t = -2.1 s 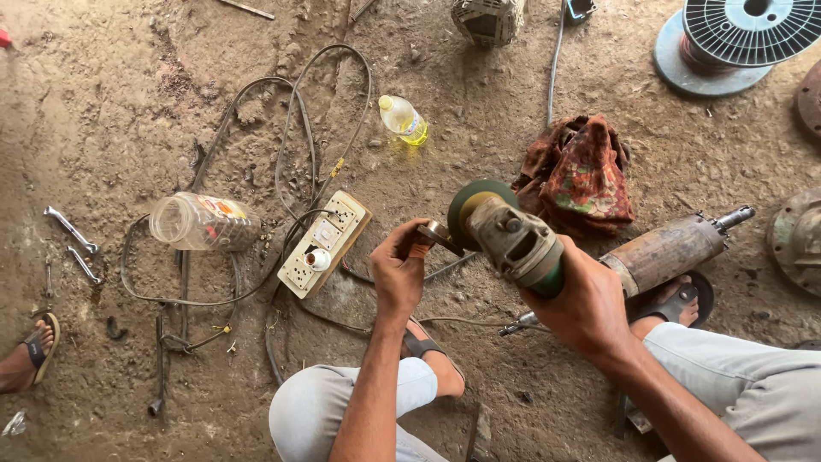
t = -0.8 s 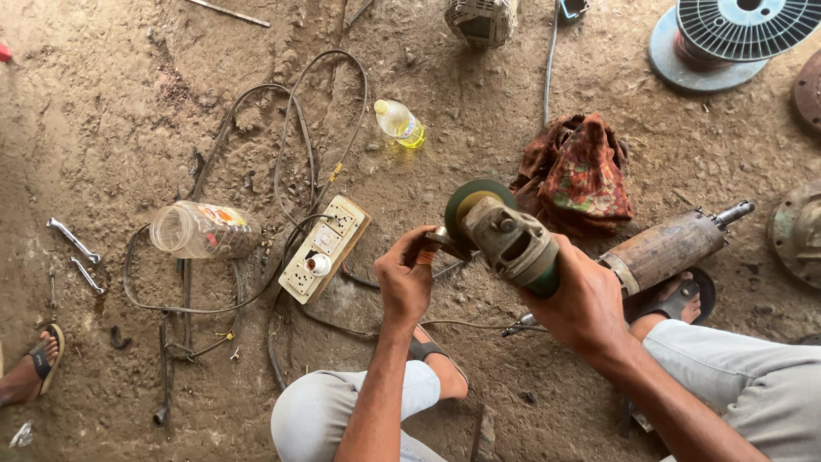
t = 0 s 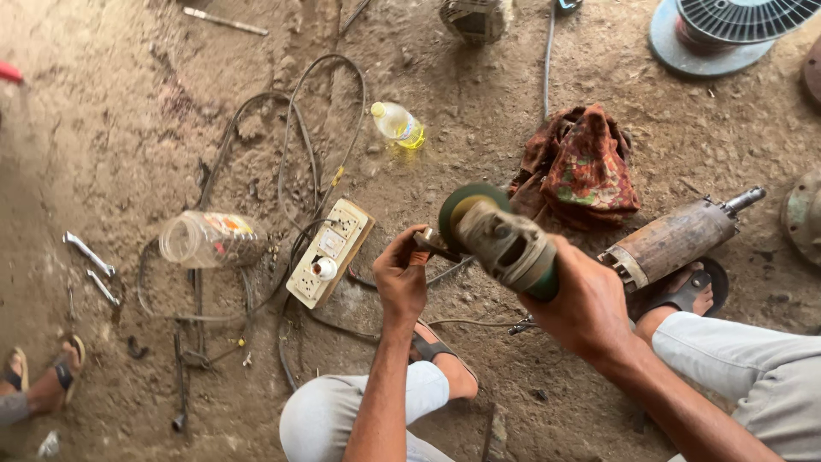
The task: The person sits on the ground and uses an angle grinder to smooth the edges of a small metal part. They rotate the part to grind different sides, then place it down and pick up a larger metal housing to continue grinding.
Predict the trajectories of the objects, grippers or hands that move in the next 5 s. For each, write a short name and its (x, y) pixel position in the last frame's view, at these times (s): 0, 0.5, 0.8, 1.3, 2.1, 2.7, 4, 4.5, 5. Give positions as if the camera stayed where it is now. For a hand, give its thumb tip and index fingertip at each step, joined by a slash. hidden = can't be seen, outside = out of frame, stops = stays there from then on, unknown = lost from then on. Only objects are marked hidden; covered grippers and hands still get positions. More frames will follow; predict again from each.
small round flanged metal part: (437, 245) (413, 247) (422, 244) (438, 245) (438, 242) (434, 241) (434, 240) (440, 244) (444, 244)
left hand: (427, 244)/(425, 227) (410, 245)/(413, 235) (419, 246)/(424, 241) (433, 245)/(436, 235) (434, 246)/(436, 235) (433, 243)/(437, 234) (434, 247)/(437, 236) (440, 247)/(443, 233) (436, 246)/(436, 231)

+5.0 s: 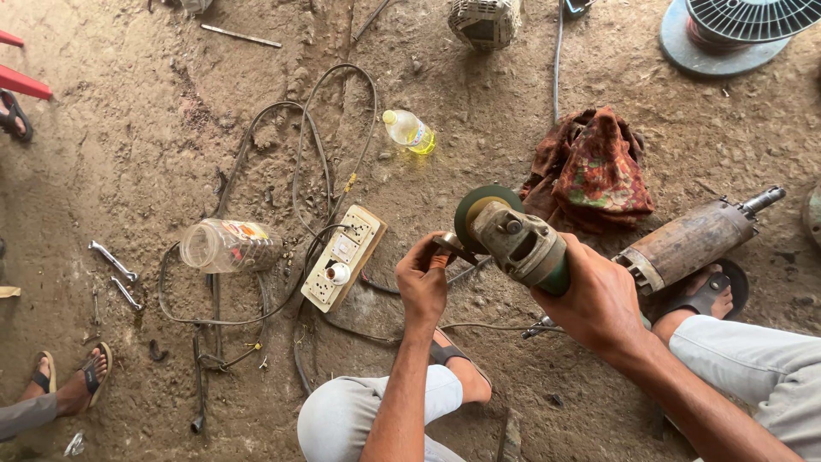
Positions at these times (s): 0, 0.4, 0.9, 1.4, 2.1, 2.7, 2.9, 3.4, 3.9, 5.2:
small round flanged metal part: (455, 248) (445, 245) (447, 247) (441, 246) (436, 243) (436, 244) (439, 244) (452, 247) (462, 252) (446, 245)

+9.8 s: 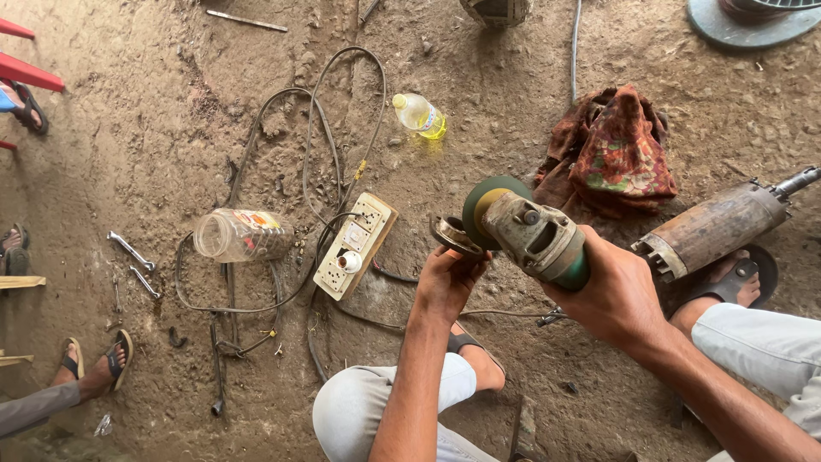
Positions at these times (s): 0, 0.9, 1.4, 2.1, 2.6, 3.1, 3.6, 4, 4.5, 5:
green and grey angle grinder: (534, 236) (536, 234) (539, 228) (550, 223) (546, 226) (537, 234) (529, 240) (531, 243) (534, 236) (539, 236)
small round flanged metal part: (458, 237) (469, 238) (490, 248) (454, 240) (443, 242) (452, 243) (460, 244) (463, 250) (477, 258) (461, 242)
left hand: (460, 244)/(472, 239) (466, 238)/(472, 228) (471, 246)/(469, 229) (452, 239)/(449, 220) (447, 237)/(434, 213) (455, 238)/(458, 225) (467, 248)/(478, 242) (471, 246)/(476, 237) (480, 248)/(473, 220) (467, 244)/(471, 238)
right hand: (543, 283)/(556, 229) (544, 282)/(560, 233) (546, 278)/(565, 227) (549, 274)/(572, 226) (547, 277)/(568, 229) (544, 285)/(559, 234) (542, 286)/(553, 235) (540, 289)/(551, 236) (543, 286)/(558, 235) (543, 285)/(559, 235)

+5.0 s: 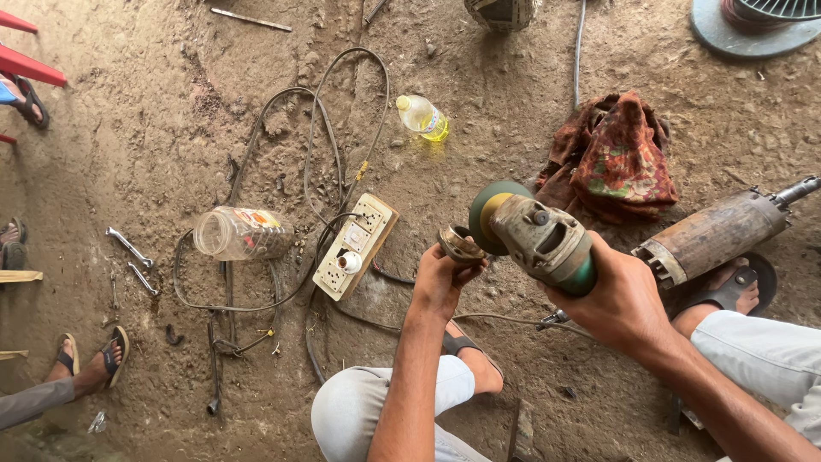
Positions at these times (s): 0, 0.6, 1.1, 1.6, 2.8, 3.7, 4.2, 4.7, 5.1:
small round flanged metal part: (462, 245) (461, 238) (468, 246) (475, 250) (463, 239) (472, 248) (458, 244) (464, 249) (478, 256)
left hand: (467, 247)/(472, 241) (464, 244)/(469, 235) (461, 249)/(455, 221) (464, 248)/(460, 220) (465, 249)/(466, 231) (471, 253)/(470, 236) (462, 251)/(472, 249) (471, 253)/(479, 251) (484, 261)/(486, 248)

